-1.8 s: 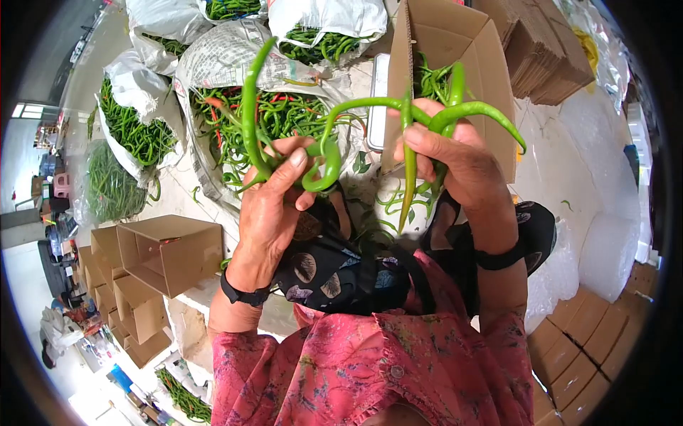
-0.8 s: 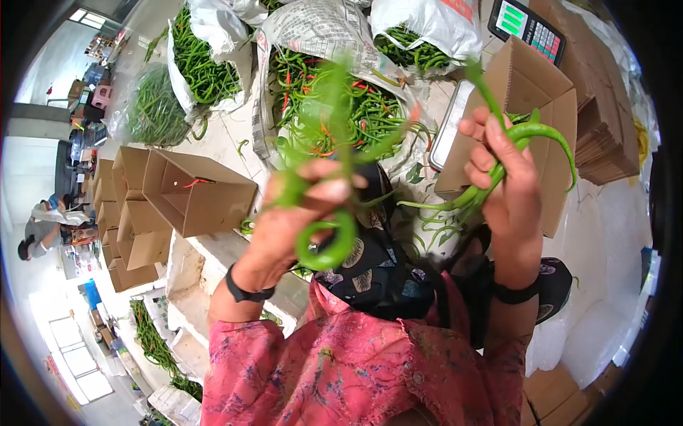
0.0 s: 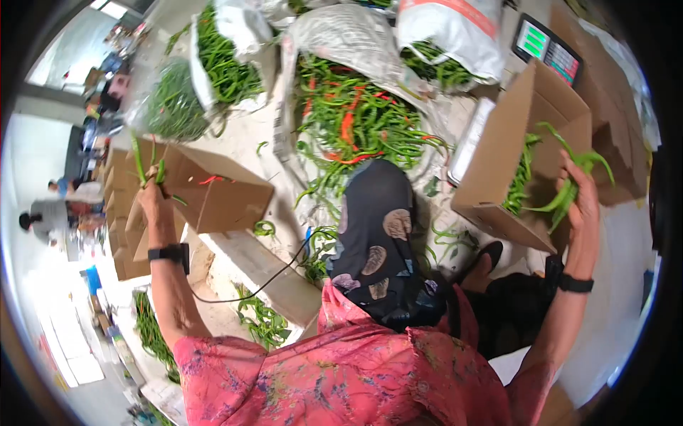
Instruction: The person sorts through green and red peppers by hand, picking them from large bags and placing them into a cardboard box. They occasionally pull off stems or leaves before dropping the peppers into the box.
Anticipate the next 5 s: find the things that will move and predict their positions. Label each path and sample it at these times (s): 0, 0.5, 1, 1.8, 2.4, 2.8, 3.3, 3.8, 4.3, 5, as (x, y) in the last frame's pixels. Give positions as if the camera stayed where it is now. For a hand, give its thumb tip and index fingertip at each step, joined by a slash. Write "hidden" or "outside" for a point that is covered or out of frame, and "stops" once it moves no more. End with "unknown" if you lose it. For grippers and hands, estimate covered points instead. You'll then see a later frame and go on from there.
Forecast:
bunch of long green peppers: (568, 181) (573, 172) (571, 163) hidden hidden hidden hidden hidden hidden hidden
bunch of curly green peppers: (149, 174) (375, 159) (470, 196) (428, 231) (203, 174) (450, 190) (517, 227) (550, 229) (520, 256) hidden
left hand: (153, 169)/(157, 168) (380, 135)/(398, 139) (489, 184)/(499, 196) (439, 230)/(439, 222) (208, 165)/(219, 159) (457, 171)/(452, 149) (502, 240)/(504, 183) (479, 185)/(504, 178) (495, 199)/(489, 171) (333, 194)/(333, 192)
right hand: (565, 160)/(558, 152) (571, 170)/(563, 157) (559, 193)/(537, 175) (502, 215)/(494, 202) (490, 224)/(479, 221) (492, 209)/(471, 188) (541, 228)/(537, 203) (572, 236)/(565, 216) (528, 253)/(522, 235) (556, 216)/(541, 207)

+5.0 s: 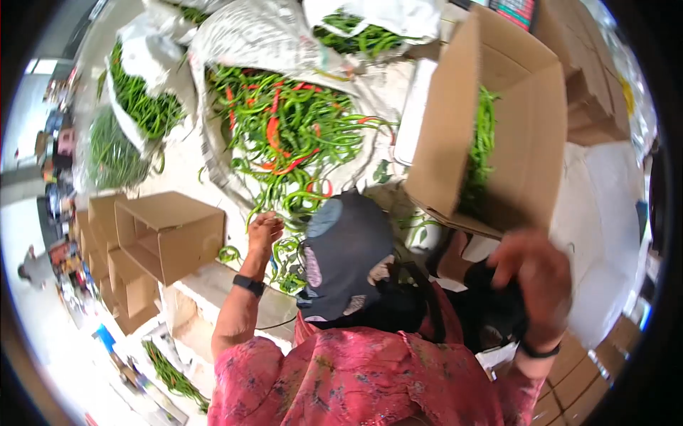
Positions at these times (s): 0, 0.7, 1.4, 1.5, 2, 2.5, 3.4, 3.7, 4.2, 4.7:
handful of green peppers: hidden hidden (253, 172) (263, 190) (280, 191) (275, 186) (228, 165) (202, 159) (361, 256) (338, 261)
left hand: (273, 216)/(274, 213) (333, 140)/(335, 117) (267, 172)/(264, 170) (277, 195)/(272, 193) (299, 204)/(283, 191) (285, 193)/(272, 183) (231, 177)/(231, 165) (206, 192)/(222, 139) (375, 281)/(372, 237) (358, 274)/(357, 244)
right hand: (525, 255)/(505, 235) (426, 235)/(419, 235) (412, 231)/(406, 233) (411, 231)/(405, 231) (410, 229)/(404, 230) (410, 231)/(405, 231) (406, 243)/(398, 240) (405, 244)/(392, 234) (397, 265)/(391, 232) (447, 295)/(449, 279)

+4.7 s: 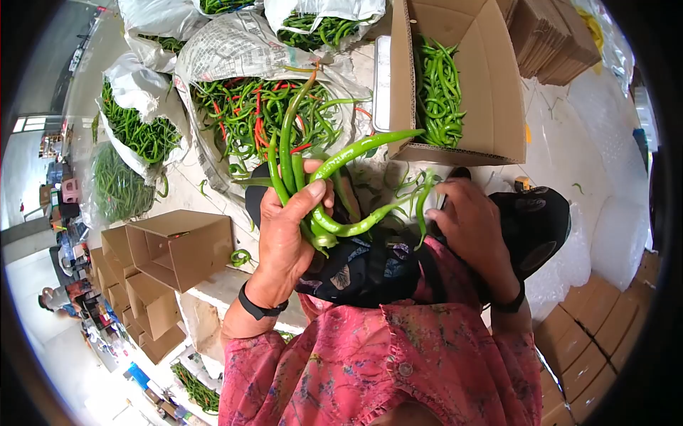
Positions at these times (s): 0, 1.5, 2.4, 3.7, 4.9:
handful of green peppers: (304, 181) (315, 185) (376, 195) (378, 186) hidden
left hand: (322, 187)/(319, 166) (316, 177)/(331, 136) (385, 202)/(378, 162) (364, 184)/(367, 165) (169, 236)/(163, 227)
right hand: (432, 218)/(430, 201) (458, 229)/(457, 215) (394, 174)/(378, 179) (386, 204)/(372, 194) (421, 186)/(411, 178)

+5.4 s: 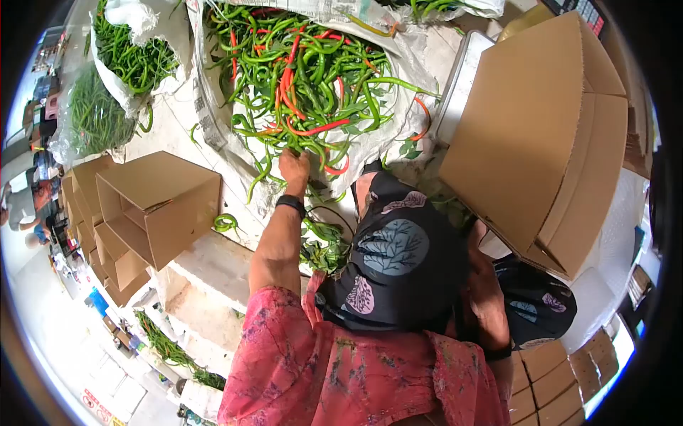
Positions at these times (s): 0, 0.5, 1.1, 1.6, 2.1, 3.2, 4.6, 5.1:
bunch of green and orange peppers: (297, 147) (290, 160) (286, 145) (294, 135) (291, 160) (272, 124) (436, 341) (448, 345)
left hand: (304, 152)/(295, 153) (290, 172)/(291, 168) (293, 151)/(287, 144) (302, 146)/(291, 130) (295, 178)/(298, 162) (333, 156)/(338, 64) (463, 341)/(470, 312) (478, 348)/(491, 308)
right hand: (458, 260)/(450, 252) (460, 243)/(451, 239) (460, 237)/(452, 233) (451, 234)/(443, 229) (448, 230)/(440, 227) (495, 277)/(482, 247) (584, 321)/(578, 302) (604, 315)/(611, 293)

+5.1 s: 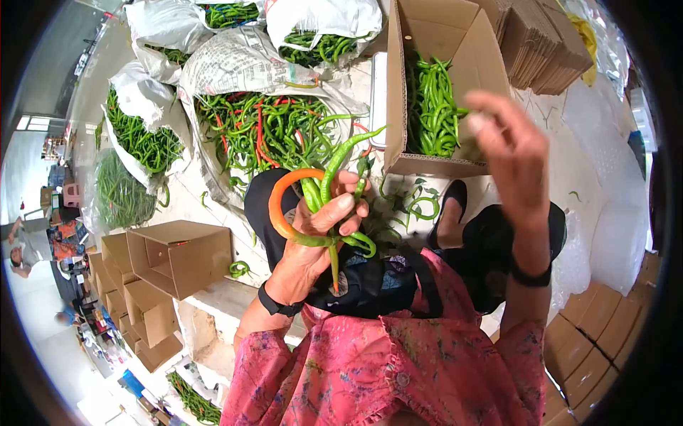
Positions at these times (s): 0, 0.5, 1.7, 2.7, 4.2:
bunch of green and orange peppers: (320, 202) (333, 212) (329, 214) (355, 206) (277, 219)
left hand: (342, 197)/(353, 177) (351, 194)/(363, 175) (341, 193)/(348, 169) (374, 200)/(378, 179) (210, 224)/(219, 202)
right hand: (473, 120)/(476, 107) (382, 169)/(365, 173) (414, 184)/(417, 176) (370, 239)/(373, 198) (391, 240)/(376, 210)

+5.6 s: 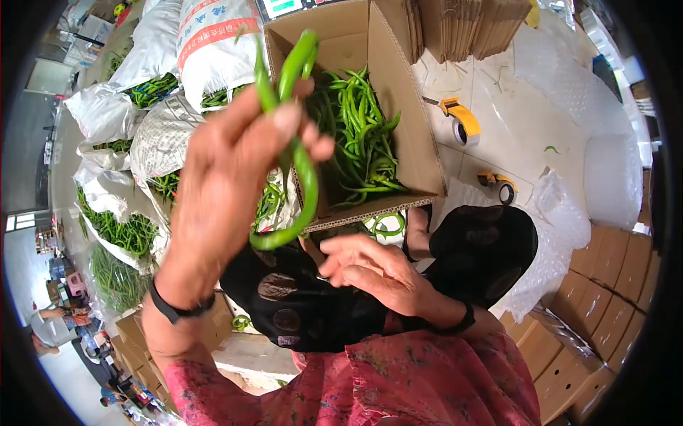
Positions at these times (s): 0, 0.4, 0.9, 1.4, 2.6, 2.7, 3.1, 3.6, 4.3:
curved green peppers: hidden hidden (281, 231) (262, 217) (286, 202) (288, 206) (275, 203) (244, 204) (289, 268)
bunch of long red peppers: (213, 205) (213, 205) (213, 205) (213, 205) (213, 205) (209, 198) (224, 220) (214, 232) (235, 233)
left hand: (296, 112)/(306, 96) (203, 190)/(207, 180) (276, 236)/(273, 227) (269, 225)/(270, 217) (215, 213)/(206, 211) (216, 209)/(209, 209) (228, 233)/(232, 232) (229, 246)/(231, 241) (241, 247)/(245, 243)
right hand: (341, 279)/(328, 246) (342, 256)/(336, 253) (341, 242)/(346, 242) (334, 231)/(334, 235) (277, 215)/(280, 217) (279, 220)/(285, 219) (267, 216)/(266, 216) (231, 221)/(232, 221) (268, 292)/(264, 277)

